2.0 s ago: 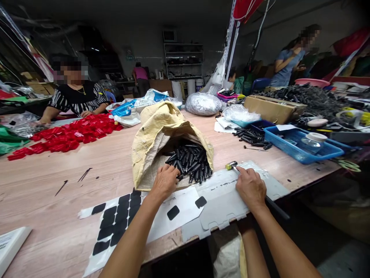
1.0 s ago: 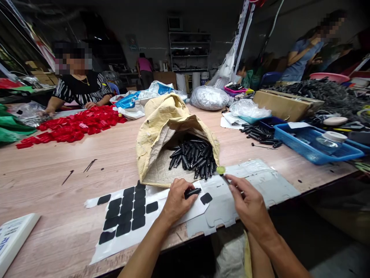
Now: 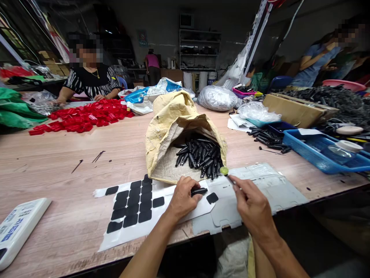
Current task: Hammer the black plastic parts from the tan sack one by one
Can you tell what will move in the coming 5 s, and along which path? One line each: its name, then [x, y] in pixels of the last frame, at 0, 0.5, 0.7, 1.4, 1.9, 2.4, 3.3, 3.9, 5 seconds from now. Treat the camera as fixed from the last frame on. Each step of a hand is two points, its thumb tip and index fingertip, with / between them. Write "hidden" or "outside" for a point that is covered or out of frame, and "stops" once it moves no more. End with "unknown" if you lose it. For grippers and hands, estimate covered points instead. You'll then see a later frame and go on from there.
small hammer with yellow tip: [230, 180] [250, 171] [251, 171] [226, 182] [226, 184] [231, 186] [260, 192] stops
right hand: [237, 187]/[230, 176] [254, 176]/[252, 169] [254, 176]/[251, 169] [229, 194]/[219, 179] [232, 192]/[224, 180] [238, 192]/[230, 180] [205, 197]/[206, 193] [204, 201]/[206, 196] [204, 194]/[204, 197]

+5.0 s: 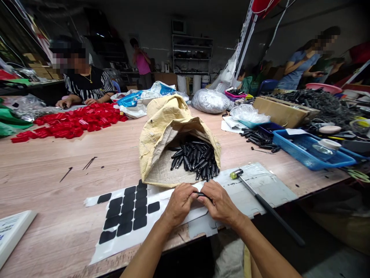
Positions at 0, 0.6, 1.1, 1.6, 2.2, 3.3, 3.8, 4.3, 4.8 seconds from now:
small hammer with yellow tip: [251, 191] [251, 191] [244, 181] [244, 181] [244, 180] [243, 181] [225, 192] [211, 198] [219, 191]
black plastic part: [200, 195] [198, 193] [213, 225] hidden hidden hidden hidden hidden hidden
left hand: [197, 193]/[200, 197] [196, 189]/[196, 200] [210, 229]/[213, 228] [218, 252]/[219, 253] [219, 166]/[217, 167] [198, 197]/[197, 195] stops
right hand: [199, 197]/[199, 199] [221, 190]/[220, 187] [245, 184]/[246, 182] [245, 184]/[247, 182] [245, 183]/[246, 182] [245, 185]/[246, 182] [227, 194]/[222, 188] [216, 202]/[208, 193] [221, 197]/[216, 181]

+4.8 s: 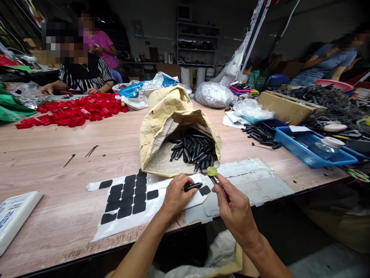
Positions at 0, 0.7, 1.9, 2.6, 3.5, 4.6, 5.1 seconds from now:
small hammer with yellow tip: [216, 181] [216, 183] [236, 179] [247, 187] stops
black plastic part: [193, 186] [193, 185] [196, 183] [199, 190] [201, 189] [199, 188] [195, 185]
right hand: [218, 187]/[213, 172] [218, 188]/[213, 176] [228, 179]/[225, 171] [202, 191]/[202, 194] [201, 196]/[202, 192] [201, 191]/[200, 190] [194, 187]/[196, 191]

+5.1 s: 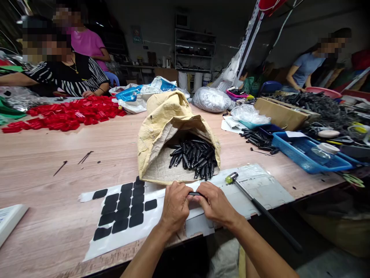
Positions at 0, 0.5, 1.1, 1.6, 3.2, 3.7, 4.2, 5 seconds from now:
small hammer with yellow tip: [248, 195] [248, 195] [248, 195] [248, 195] [248, 195] [248, 195] [239, 185] [214, 188]
left hand: [190, 195]/[194, 196] [194, 194]/[197, 195] [195, 197]/[197, 197] [195, 196]/[195, 200] [203, 238]/[204, 244] [173, 162]/[170, 164] [192, 193]/[192, 191] [191, 197]/[193, 192]
right hand: [195, 196]/[197, 200] [198, 201]/[202, 199] [198, 200]/[196, 197] [200, 201]/[199, 199] [209, 202]/[204, 197] [210, 198]/[206, 197] [236, 184]/[237, 178] [216, 190]/[210, 186]

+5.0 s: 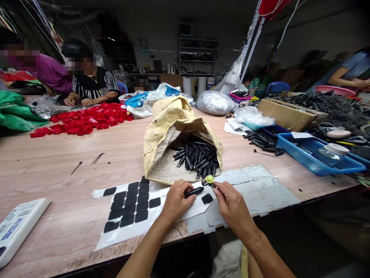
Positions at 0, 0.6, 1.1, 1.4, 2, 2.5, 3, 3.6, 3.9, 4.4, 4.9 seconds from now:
small hammer with yellow tip: [214, 187] [203, 192] [238, 180] [237, 181] [238, 182] [237, 182] [238, 182] [237, 182] [225, 185] [205, 191] [212, 186]
black plastic part: [194, 192] [193, 193] [196, 187] [197, 188] [214, 247] hidden hidden hidden hidden hidden hidden
black plastic part: hidden hidden hidden hidden hidden hidden [186, 158] [190, 192] stops
left hand: [193, 196]/[195, 191] [193, 195]/[195, 191] [192, 185]/[193, 194] [192, 186]/[193, 194] [205, 243]/[208, 243] [199, 239]/[197, 246] [187, 164]/[185, 167] [191, 195]/[192, 192] stops
right hand: [217, 189]/[211, 185] [207, 194]/[200, 187] [238, 183]/[235, 177] [238, 183]/[236, 177] [238, 184]/[237, 178] [237, 184]/[237, 178] [238, 184]/[237, 177] [238, 184]/[236, 178] [227, 187]/[221, 180] [210, 192]/[202, 185] [215, 188]/[209, 181]

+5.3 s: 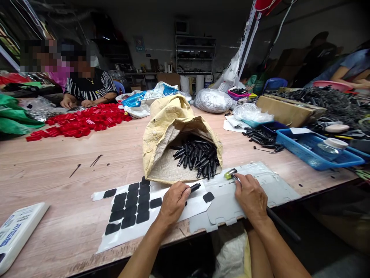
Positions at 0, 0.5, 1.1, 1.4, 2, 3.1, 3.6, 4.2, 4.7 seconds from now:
left hand: [190, 188]/[192, 194] [194, 195]/[195, 199] [211, 271]/[209, 248] [199, 195]/[173, 169] [181, 150]/[143, 122] [177, 152]/[177, 147] [193, 122]/[180, 100] [185, 131]/[189, 124] [178, 151]/[178, 149]

